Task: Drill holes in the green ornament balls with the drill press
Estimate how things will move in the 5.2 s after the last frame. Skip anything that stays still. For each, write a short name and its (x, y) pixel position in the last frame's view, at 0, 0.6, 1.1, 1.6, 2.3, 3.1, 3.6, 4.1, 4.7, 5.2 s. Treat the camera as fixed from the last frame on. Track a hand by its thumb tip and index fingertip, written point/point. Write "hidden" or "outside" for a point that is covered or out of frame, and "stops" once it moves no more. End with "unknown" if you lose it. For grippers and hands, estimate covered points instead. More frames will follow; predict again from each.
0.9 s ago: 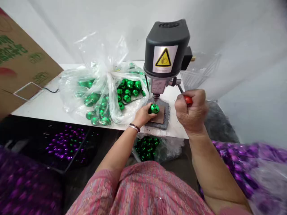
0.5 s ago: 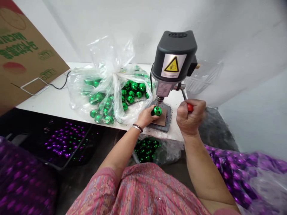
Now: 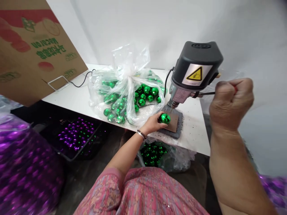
drill press lever with red knob: (224, 91) (225, 94) (223, 96) (227, 74) (227, 70) (224, 95) (211, 112) (206, 115) (227, 93) (224, 95)
shiny green ornament ball: hidden hidden (154, 111) (156, 115) (163, 115) (168, 116) (168, 116) (168, 116) (164, 124) hidden
left hand: (166, 126)/(166, 115) (137, 109)/(137, 105) (157, 112)/(151, 104) (157, 114)/(155, 108) (166, 118)/(165, 112) (168, 121)/(167, 109) (169, 121)/(168, 110) (169, 121)/(168, 109) (164, 131)/(167, 118) (141, 101)/(140, 96)
right hand: (223, 84)/(225, 91) (218, 89)/(222, 94) (215, 92)/(220, 95) (227, 63)/(229, 73) (228, 57)/(231, 70) (213, 88)/(220, 93) (204, 108)/(204, 109) (199, 113)/(199, 112) (220, 85)/(221, 93) (218, 88)/(217, 94)

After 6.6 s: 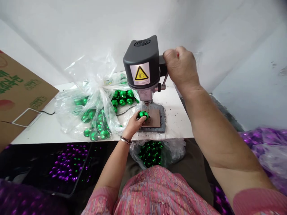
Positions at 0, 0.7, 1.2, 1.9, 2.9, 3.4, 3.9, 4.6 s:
drill press lever with red knob: (174, 61) (174, 61) (173, 96) (172, 107) (175, 81) (174, 82) (175, 84) (173, 83)
shiny green ornament ball: (143, 116) (149, 114) (149, 114) (150, 114) hidden hidden hidden hidden
left hand: (145, 117)/(144, 112) (152, 119)/(148, 108) (153, 119)/(148, 109) (153, 119)/(149, 109) (104, 122)/(93, 118) unknown
right hand: (167, 49)/(173, 61) (167, 50)/(175, 61) (166, 94)/(169, 96) (166, 105)/(164, 105) (167, 78)/(170, 81) (164, 80)/(168, 83) (167, 82)/(170, 85) (166, 82)/(170, 84)

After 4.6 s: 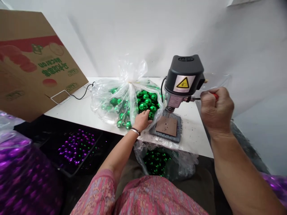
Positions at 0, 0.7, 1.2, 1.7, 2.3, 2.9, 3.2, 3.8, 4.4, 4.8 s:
drill press lever with red knob: (211, 96) (211, 98) (213, 97) (212, 98) (205, 114) (200, 120) (211, 105) (215, 95) (214, 97) (214, 79)
shiny green ornament ball: (151, 115) (163, 123) (162, 119) (166, 121) (168, 121) (167, 122) (168, 123) (165, 156) hidden hidden
shiny green ornament ball: hidden hidden hidden hidden hidden hidden hidden hidden (161, 116) (168, 123)
left hand: (151, 120)/(151, 111) (164, 122)/(163, 120) (166, 123)/(164, 116) (170, 127)/(168, 116) (171, 128)/(169, 117) (171, 128)/(168, 116) (170, 128)/(168, 117) (148, 118)/(149, 113) (158, 120)/(154, 110) (164, 128)/(159, 119)
right hand: (206, 94)/(207, 97) (205, 91)/(205, 97) (205, 90)/(203, 96) (204, 90)/(203, 96) (197, 111)/(198, 113) (193, 117)/(194, 116) (204, 101)/(203, 105) (206, 88)/(210, 96) (206, 91)/(208, 97) (210, 70)/(216, 79)

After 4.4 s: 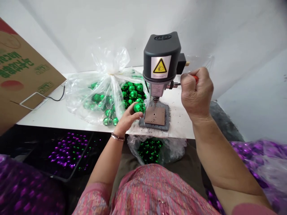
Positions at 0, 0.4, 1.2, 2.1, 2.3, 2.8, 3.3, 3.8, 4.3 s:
drill press lever with red knob: (192, 80) (192, 60) (191, 58) (185, 99) (183, 101) (182, 105) (191, 82) (190, 83) (189, 84)
shiny green ornament ball: (139, 108) (150, 115) (158, 109) (157, 109) (157, 110) (156, 111) (151, 116) (161, 148) hidden
left hand: (143, 112)/(139, 102) (150, 119)/(146, 111) (154, 115)/(153, 106) (158, 117)/(157, 106) (158, 117)/(157, 106) (157, 117)/(156, 106) (155, 122)/(153, 110) (141, 113)/(142, 108) (139, 104)/(139, 97)
right hand: (184, 74)/(187, 81) (187, 49)/(194, 59) (184, 46)/(192, 56) (177, 97)/(178, 98) (177, 99)/(177, 100) (175, 104)/(175, 102) (185, 76)/(186, 82) (183, 79)/(185, 84) (182, 80)/(184, 85)

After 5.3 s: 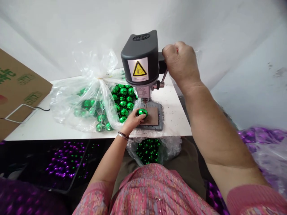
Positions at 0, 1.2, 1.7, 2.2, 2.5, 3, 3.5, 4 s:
drill press lever with red knob: (174, 57) (170, 99) (169, 105) (172, 89) (174, 78) (173, 80) (173, 82) (173, 83)
shiny green ornament ball: (142, 113) (148, 112) (148, 112) (147, 112) (147, 134) hidden hidden hidden
shiny green ornament ball: hidden hidden hidden hidden hidden hidden (131, 108) (138, 117)
left hand: (146, 114)/(144, 110) (151, 117)/(148, 107) (151, 117)/(147, 106) (150, 117)/(147, 107) (147, 141)/(149, 124) (127, 103)/(128, 104) (131, 111)/(129, 103) (138, 118)/(139, 114)
right hand: (167, 46)/(172, 57) (162, 97)/(164, 96) (163, 102)/(163, 102) (165, 88)/(167, 91) (166, 72)/(170, 78) (164, 77)/(169, 81) stops

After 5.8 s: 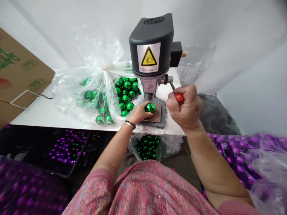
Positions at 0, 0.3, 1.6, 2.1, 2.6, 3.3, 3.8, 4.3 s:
drill press lever with red knob: (178, 97) (177, 100) (187, 75) (188, 70) (188, 46) (188, 48) (182, 90) (177, 100)
shiny green ornament ball: hidden hidden (131, 106) (136, 112) (143, 110) (150, 108) stops
right hand: (170, 94)/(172, 94) (170, 98)/(172, 96) (179, 67)/(181, 74) (178, 60)/(182, 70) (180, 34)/(188, 46) (179, 33)/(191, 45) (172, 86)/(176, 88) (170, 99)/(170, 97)

